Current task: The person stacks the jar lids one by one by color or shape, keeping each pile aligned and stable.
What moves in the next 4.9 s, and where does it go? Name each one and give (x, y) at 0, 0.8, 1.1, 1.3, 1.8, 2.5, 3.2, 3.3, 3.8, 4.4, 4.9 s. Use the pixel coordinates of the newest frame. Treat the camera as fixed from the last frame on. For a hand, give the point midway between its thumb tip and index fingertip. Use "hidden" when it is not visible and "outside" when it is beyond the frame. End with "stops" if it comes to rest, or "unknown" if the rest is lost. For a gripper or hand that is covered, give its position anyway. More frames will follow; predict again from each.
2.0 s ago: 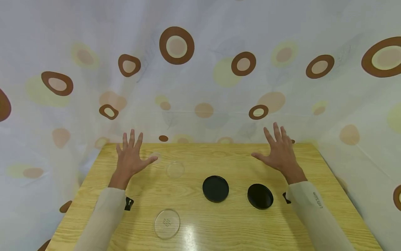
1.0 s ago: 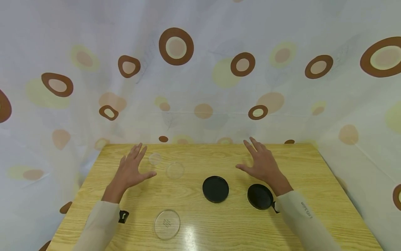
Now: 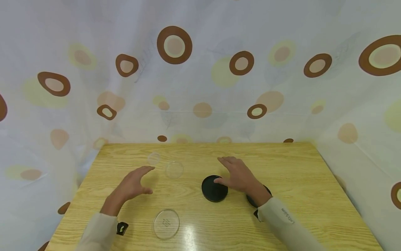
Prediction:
large clear lid: (166, 224) (166, 224) (166, 224) (166, 224) (166, 224) (166, 224) (167, 224) (167, 225) (170, 223) (179, 217) (190, 214)
left hand: (160, 177) (162, 196) (161, 201) (161, 205) (163, 213) (165, 216) (166, 219) (167, 219) (170, 218) (179, 210) (188, 209)
right hand: (220, 168) (203, 185) (199, 192) (197, 196) (192, 204) (186, 214) (182, 219) (181, 219) (183, 217) (192, 209) (202, 208)

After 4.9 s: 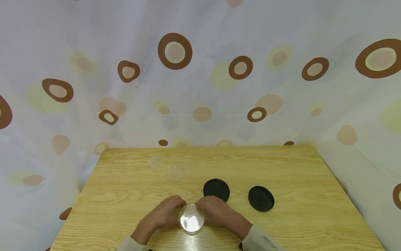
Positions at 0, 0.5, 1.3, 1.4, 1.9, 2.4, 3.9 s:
large clear lid: (192, 218) (199, 220) stops
left hand: (190, 212) (196, 215) (198, 217) (198, 217) (192, 211) (184, 198) (173, 173)
right hand: (203, 212) (210, 214) (212, 215) (212, 214) (214, 209) (208, 196) (187, 169)

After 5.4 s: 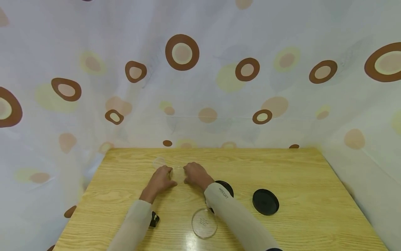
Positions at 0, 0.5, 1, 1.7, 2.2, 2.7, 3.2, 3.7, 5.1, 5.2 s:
medium clear lid: (178, 174) (179, 174) (179, 175) (183, 179) (187, 184) (190, 188) (193, 194) (196, 200) (202, 216) (202, 217)
left hand: (181, 174) (181, 174) (182, 174) (184, 177) (187, 182) (190, 186) (194, 193) (196, 198) (202, 213) (202, 214)
right hand: (191, 176) (192, 175) (191, 174) (193, 177) (196, 180) (200, 185) (203, 190) (206, 195) (212, 210) (212, 211)

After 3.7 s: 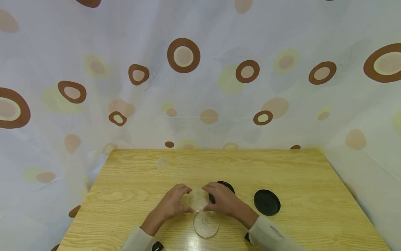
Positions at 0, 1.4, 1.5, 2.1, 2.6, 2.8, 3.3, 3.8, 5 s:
medium clear lid: (198, 200) (204, 215) (204, 216) (205, 220) (205, 220) (206, 221) (203, 223) stops
left hand: (198, 198) (203, 213) (203, 213) (204, 218) (205, 219) (205, 219) (205, 217) (203, 210) (188, 184)
right hand: (207, 195) (213, 210) (213, 211) (215, 215) (215, 217) (215, 217) (214, 215) (209, 207) (197, 180)

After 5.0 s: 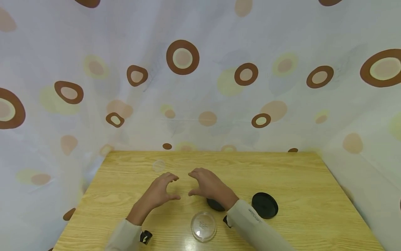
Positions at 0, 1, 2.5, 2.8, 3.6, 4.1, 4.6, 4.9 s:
left hand: (186, 186) (167, 169) (162, 165) (162, 165) (163, 164) (163, 163) (165, 164) (166, 164)
right hand: (194, 182) (183, 169) (169, 165) (169, 165) (168, 166) (168, 164) (171, 165) (172, 166)

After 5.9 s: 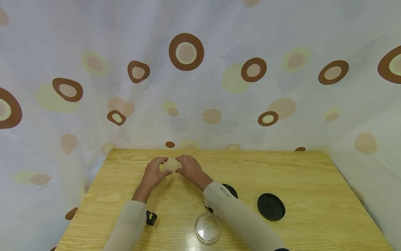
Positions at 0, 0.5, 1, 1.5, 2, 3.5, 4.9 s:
small clear lid: (172, 165) (174, 168) (179, 174) (185, 182) (192, 189) (203, 210) (207, 224)
left hand: (176, 164) (179, 168) (182, 173) (188, 181) (195, 187) (205, 207) (209, 220)
right hand: (181, 164) (184, 167) (188, 172) (194, 179) (200, 185) (211, 205) (215, 221)

